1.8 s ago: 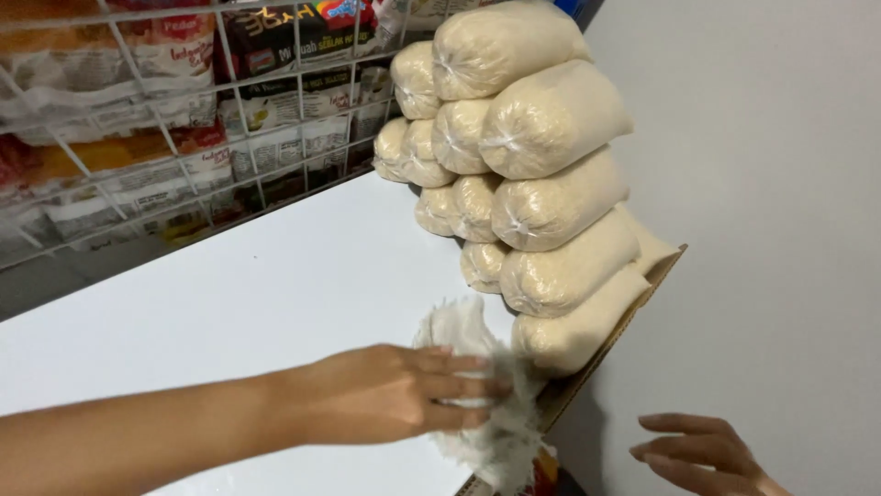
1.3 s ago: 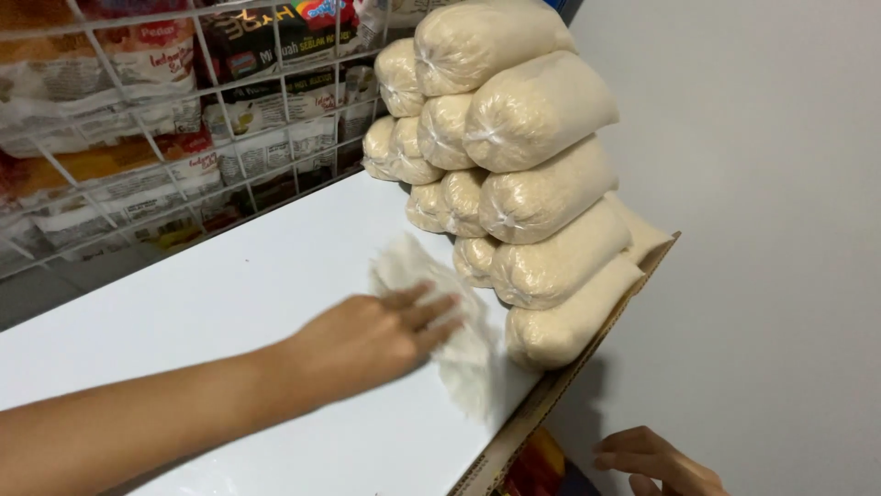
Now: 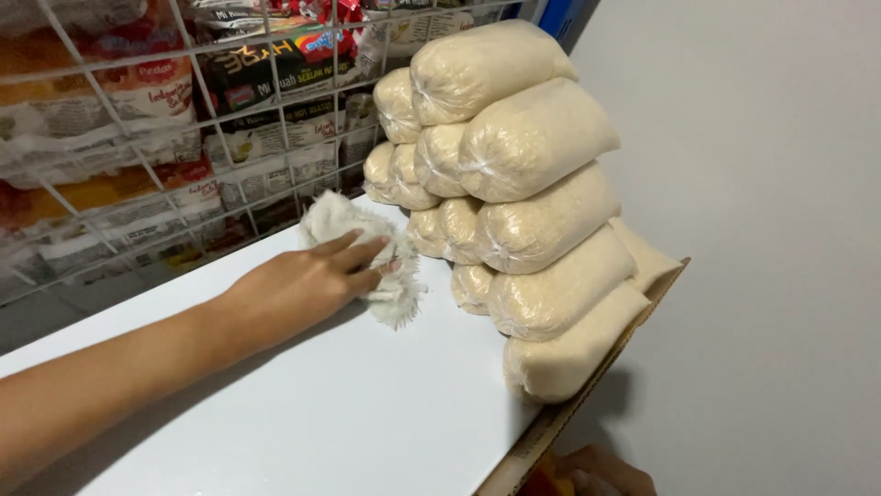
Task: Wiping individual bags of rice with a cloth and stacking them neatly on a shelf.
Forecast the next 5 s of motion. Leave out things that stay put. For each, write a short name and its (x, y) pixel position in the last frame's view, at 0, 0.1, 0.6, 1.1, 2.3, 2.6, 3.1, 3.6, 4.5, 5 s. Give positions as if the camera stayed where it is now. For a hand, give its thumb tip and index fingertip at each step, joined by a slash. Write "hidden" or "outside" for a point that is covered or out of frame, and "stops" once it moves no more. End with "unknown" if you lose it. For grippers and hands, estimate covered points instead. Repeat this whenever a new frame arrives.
white frayed cloth: (369, 255) (353, 235) (455, 415) (669, 321) outside (464, 0) (478, 11) (402, 32) (453, 62) (396, 132)
left hand: (330, 272)/(375, 260) (316, 261)/(347, 253) (403, 415)/(437, 406) (408, 344)/(440, 318) (411, 239)/(420, 154) (413, 237)/(416, 153) (408, 236)/(402, 150) (402, 224)/(369, 133) (398, 221)/(371, 132) (330, 196)/(332, 153)
right hand: (569, 468)/(550, 482) (564, 463)/(543, 477) (635, 477)/(622, 423) (691, 290)/(723, 310) (514, 18)/(494, 20) (496, 18)/(470, 27) (524, 22)/(483, 19) (451, 32)/(461, 42) (502, 108)/(476, 85) (404, 187)/(400, 191)

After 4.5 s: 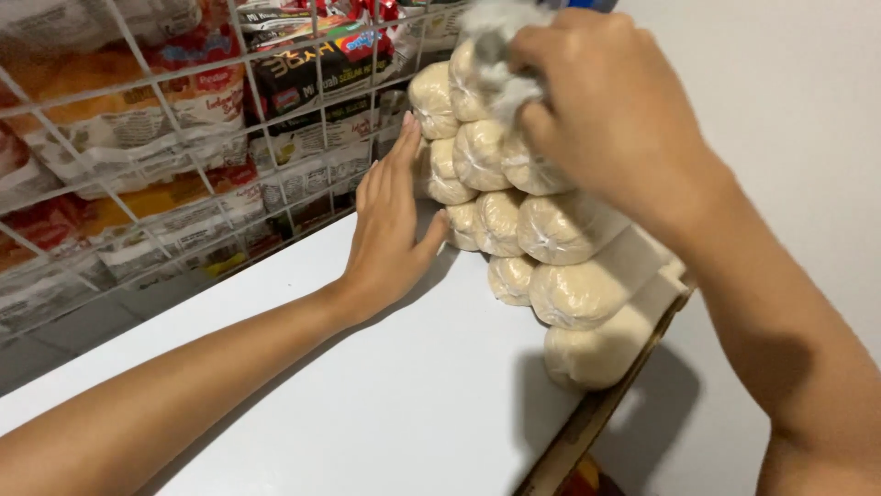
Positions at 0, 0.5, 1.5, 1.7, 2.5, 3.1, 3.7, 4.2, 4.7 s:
white frayed cloth: (501, 55) (442, 126) (408, 160) (404, 154) (467, 248) (526, 422) (679, 302) (698, 267) (688, 239)
left hand: (443, 213)/(418, 128) (376, 192)/(379, 150) (349, 166)/(371, 160) (351, 166)/(371, 161) (378, 166)/(393, 169) (434, 232)/(449, 239) (495, 281)/(475, 286) (500, 287)/(492, 281) (501, 285)/(490, 283)
right hand: (551, 98)/(522, 76) (450, 180)/(445, 184) (420, 204)/(422, 218) (405, 206)/(405, 214) (475, 292)/(478, 305) (558, 467)/(528, 453) (683, 337)/(666, 314) (701, 308)/(695, 279) (705, 271)/(690, 231)

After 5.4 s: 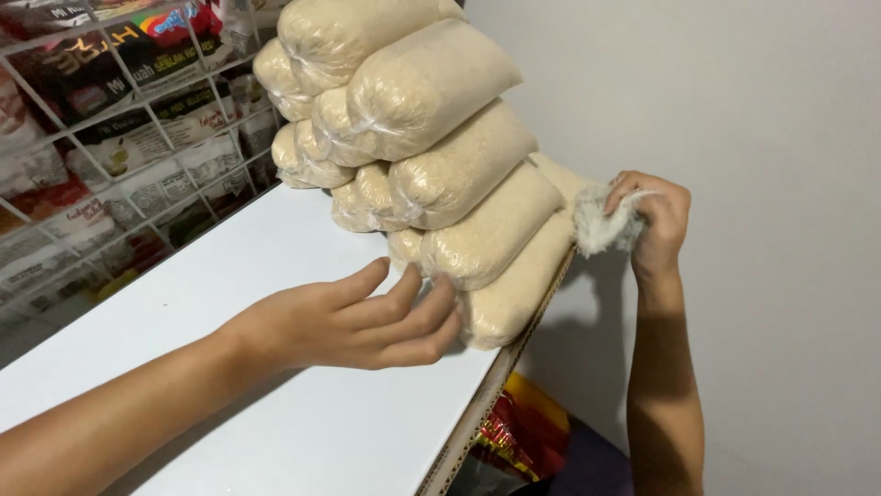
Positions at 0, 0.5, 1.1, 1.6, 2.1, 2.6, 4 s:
white frayed cloth: (603, 220) (555, 182) (552, 137) (586, 99) (506, 64) (534, 136) (436, 17)
clear plastic bag of rice: (431, 88) (431, 88) (434, 88) (520, 11) (434, 77) (434, 81) (426, 90)
left hand: (436, 314)/(459, 304) (415, 62)/(417, 33) (368, 105)/(438, 105) (527, 70)/outside (450, 91)/(421, 45) (426, 159)/(426, 47) (355, 170)/(371, 147)
right hand: (625, 202)/(603, 213) (514, 112)/(510, 48) (496, 89)/(468, 27) (588, 9)/outside outside/(439, 5) (482, 46)/(472, 66) (454, 39)/(413, 19)

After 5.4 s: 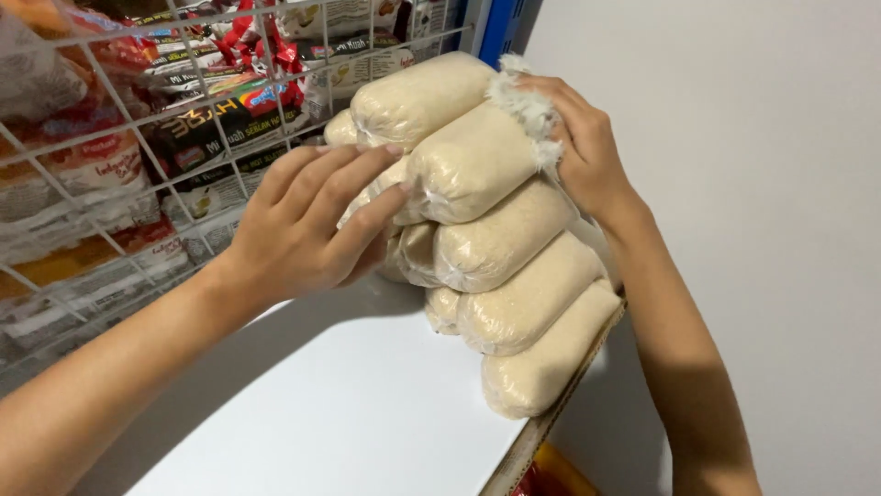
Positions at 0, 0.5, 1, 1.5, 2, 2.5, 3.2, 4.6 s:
white frayed cloth: (527, 107) (478, 144) (515, 118) (515, 119) (483, 156) (545, 133) (549, 108) (537, 92)
clear plastic bag of rice: (420, 101) (420, 101) (420, 101) (420, 101) (420, 101) (420, 101) (420, 101) (424, 58)
left hand: (390, 231)/(401, 188) (327, 148)/(318, 106) (320, 131)/(293, 102) (421, 206)/(420, 145) (445, 208)/(460, 130) (433, 197)/(460, 125) (359, 112)/(350, 71) (340, 78)/(413, 93)
right hand: (542, 111)/(510, 88) (506, 153)/(463, 124) (532, 126)/(496, 103) (539, 143)/(499, 102) (496, 198)/(480, 136) (547, 157)/(534, 119) (576, 91)/(560, 94) (494, 62)/outside

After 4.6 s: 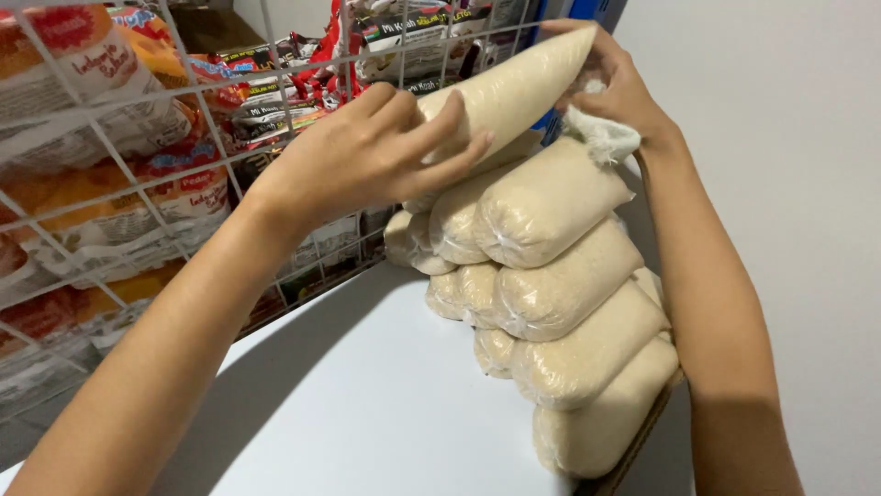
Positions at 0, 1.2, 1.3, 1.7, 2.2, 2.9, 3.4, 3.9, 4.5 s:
white frayed cloth: (602, 135) (624, 162) (629, 164) (501, 98) (446, 142) (482, 101) (453, 115) (432, 140) (435, 155)
clear plastic bag of rice: (498, 105) (488, 134) (487, 135) (450, 154) stops
left hand: (413, 119)/(484, 138) (393, 154)/(446, 126) (406, 176)/(448, 127) (429, 198)/(440, 120) (390, 207)/(402, 163) (378, 186)/(353, 159) (377, 186)/(350, 159) (377, 187)/(352, 166) (374, 186)/(363, 162)
right hand: (559, 104)/(547, 37) (559, 124)/(532, 82) (566, 112)/(544, 78) (530, 81)/(540, 80) (481, 145)/(435, 122) (495, 101)/(470, 107) (472, 123)/(448, 121) (456, 141)/(423, 141) (471, 156)/(427, 152)

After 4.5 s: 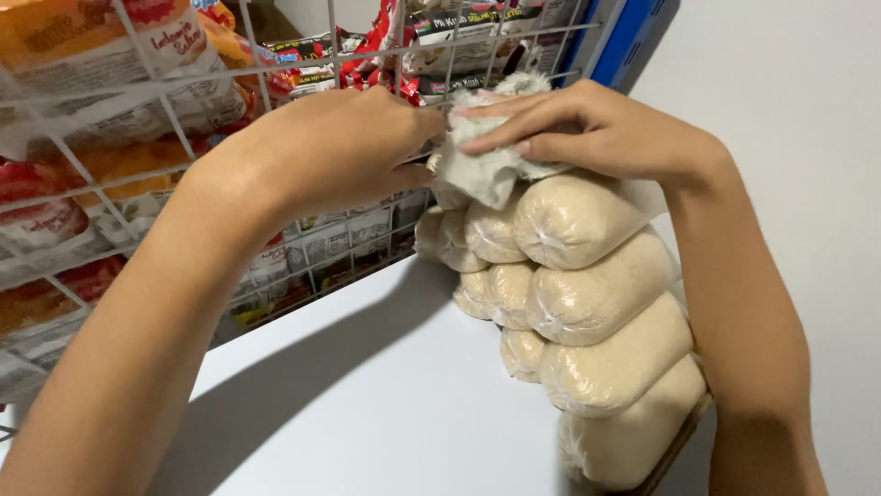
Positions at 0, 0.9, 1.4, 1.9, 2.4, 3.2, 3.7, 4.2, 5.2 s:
white frayed cloth: (485, 149) (491, 114) (472, 148) (530, 102) (616, 189) (701, 300) (706, 349) (721, 375) (703, 283)
left hand: (420, 177)/(411, 152) (436, 177)/(434, 153) (412, 184)/(403, 163) (450, 197)/(451, 138) (557, 192)/(553, 158) (587, 434)/(621, 417) (563, 423)/(601, 409) (591, 459)/(633, 448) (579, 438)/(633, 409)
right hand: (521, 151)/(476, 146) (511, 120)/(485, 117) (502, 153)/(471, 151) (556, 129)/(531, 108) (645, 242)/(631, 195) (699, 361)/(680, 328) (681, 397)/(671, 375) (691, 418)/(695, 363) (705, 317)/(666, 300)

